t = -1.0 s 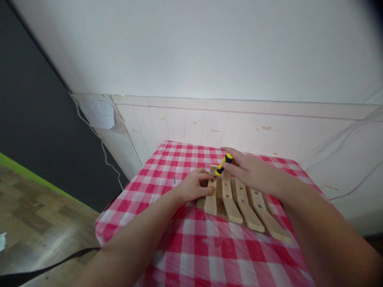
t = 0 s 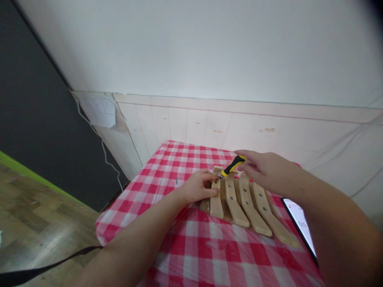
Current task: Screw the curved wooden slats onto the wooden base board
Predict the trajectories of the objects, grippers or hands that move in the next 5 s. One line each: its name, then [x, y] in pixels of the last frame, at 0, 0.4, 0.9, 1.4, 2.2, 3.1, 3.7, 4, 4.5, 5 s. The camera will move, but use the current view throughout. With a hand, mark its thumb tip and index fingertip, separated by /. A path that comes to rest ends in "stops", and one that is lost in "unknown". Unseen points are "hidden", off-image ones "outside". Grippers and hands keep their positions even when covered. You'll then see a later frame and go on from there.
yellow and black screwdriver: [232, 167] [228, 165] [228, 167] [225, 172] [231, 173] [226, 171] [228, 172] [229, 174] [228, 172] [227, 172]
right hand: [240, 165]/[234, 159] [233, 165]/[237, 175] [233, 160]/[229, 161] [227, 164]/[230, 168] [231, 160]/[235, 171] [225, 161]/[237, 169] [226, 162]/[233, 167] [228, 162]/[238, 171] stops

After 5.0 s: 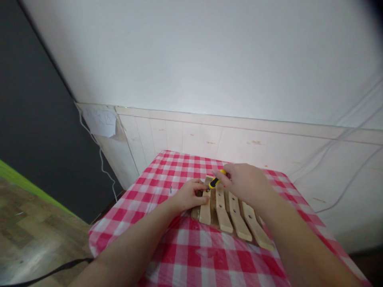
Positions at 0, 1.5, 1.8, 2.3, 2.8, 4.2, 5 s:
yellow and black screwdriver: [216, 180] [212, 181] [215, 181] [213, 178] [214, 174] [213, 183] [198, 196]
left hand: [209, 200]/[211, 195] [208, 199]/[211, 196] [209, 200]/[209, 197] [208, 199]/[209, 197] [208, 200]/[211, 194] [172, 184]/[171, 186] [173, 193]/[169, 191]
right hand: [217, 171]/[226, 180] [214, 179]/[210, 177] [214, 180]/[221, 180] [218, 178]/[216, 176] [217, 171]/[222, 175] [214, 185]/[216, 184] [200, 201]/[199, 193]

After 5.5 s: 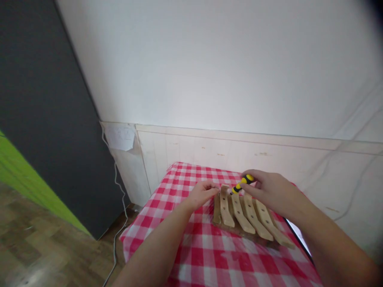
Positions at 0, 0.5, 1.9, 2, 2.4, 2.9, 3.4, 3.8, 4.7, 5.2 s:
yellow and black screwdriver: [241, 184] [237, 184] [234, 187] [233, 186] [233, 186] [228, 185] [232, 187] [230, 187] [225, 180] [228, 183]
small metal screw: [217, 187] [224, 200] [228, 204] [227, 203] [227, 203] [226, 201] stops
left hand: [219, 192]/[220, 195] [225, 206]/[225, 206] [228, 209]/[227, 212] [228, 209]/[226, 212] [229, 209]/[225, 214] [227, 208]/[225, 213] [227, 207]/[227, 213] [228, 207]/[226, 212] [227, 206]/[222, 211] [225, 207]/[222, 212]
right hand: [240, 182]/[241, 183] [238, 183]/[237, 181] [237, 182]/[229, 171] [235, 182]/[228, 171] [235, 182]/[228, 171] [226, 176]/[226, 179] [230, 175]/[235, 181] [223, 175]/[232, 178] [226, 178]/[221, 168] [224, 173]/[232, 174]

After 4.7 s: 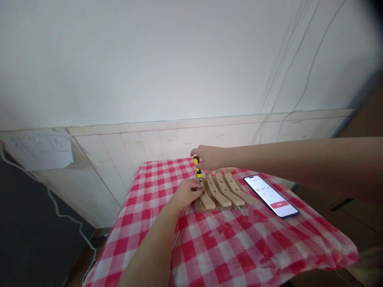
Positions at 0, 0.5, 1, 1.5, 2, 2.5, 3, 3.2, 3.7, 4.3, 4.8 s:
yellow and black screwdriver: [198, 169] [201, 171] [199, 173] [202, 173] [204, 171] [201, 171] [200, 171] [201, 173] [200, 174] [202, 175] [206, 176]
right hand: [199, 167]/[192, 158] [196, 162]/[203, 161] [195, 164]/[197, 166] [195, 163]/[203, 165] [197, 164]/[202, 164] [200, 164]/[193, 160] [202, 164]/[197, 164] [204, 166]/[197, 168] [196, 168]/[197, 165] [202, 169]/[205, 170] [202, 170]/[213, 171]

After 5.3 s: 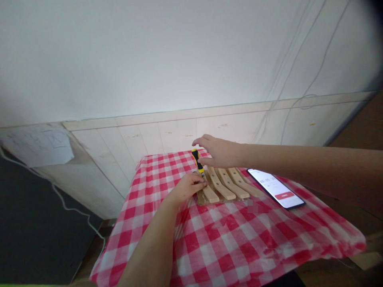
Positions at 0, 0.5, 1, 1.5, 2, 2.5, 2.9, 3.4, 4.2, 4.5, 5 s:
yellow and black screwdriver: [198, 163] [204, 163] [203, 164] [205, 163] [204, 165] [205, 166] [207, 167] [207, 170] [202, 167] [207, 165] [200, 168]
right hand: [201, 158]/[193, 147] [196, 156]/[202, 155] [199, 156]/[199, 155] [200, 155]/[205, 157] [200, 159]/[200, 158] [202, 162]/[203, 161] [201, 161]/[215, 162] [203, 167]/[212, 167] [202, 160]/[196, 156] [200, 157]/[214, 159] [198, 161]/[195, 163]

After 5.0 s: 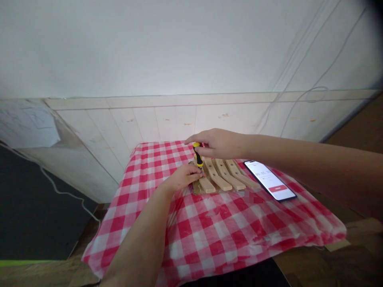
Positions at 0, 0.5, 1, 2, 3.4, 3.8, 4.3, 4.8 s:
yellow and black screwdriver: [198, 157] [204, 155] [201, 156] [202, 156] [204, 156] [204, 156] [209, 158] [207, 159]
right hand: [197, 150]/[193, 152] [200, 148]/[205, 152] [197, 148]/[203, 153] [199, 148]/[196, 148] [203, 152]/[209, 152] [204, 150]/[205, 153] [202, 149]/[215, 152] [200, 148]/[214, 151]

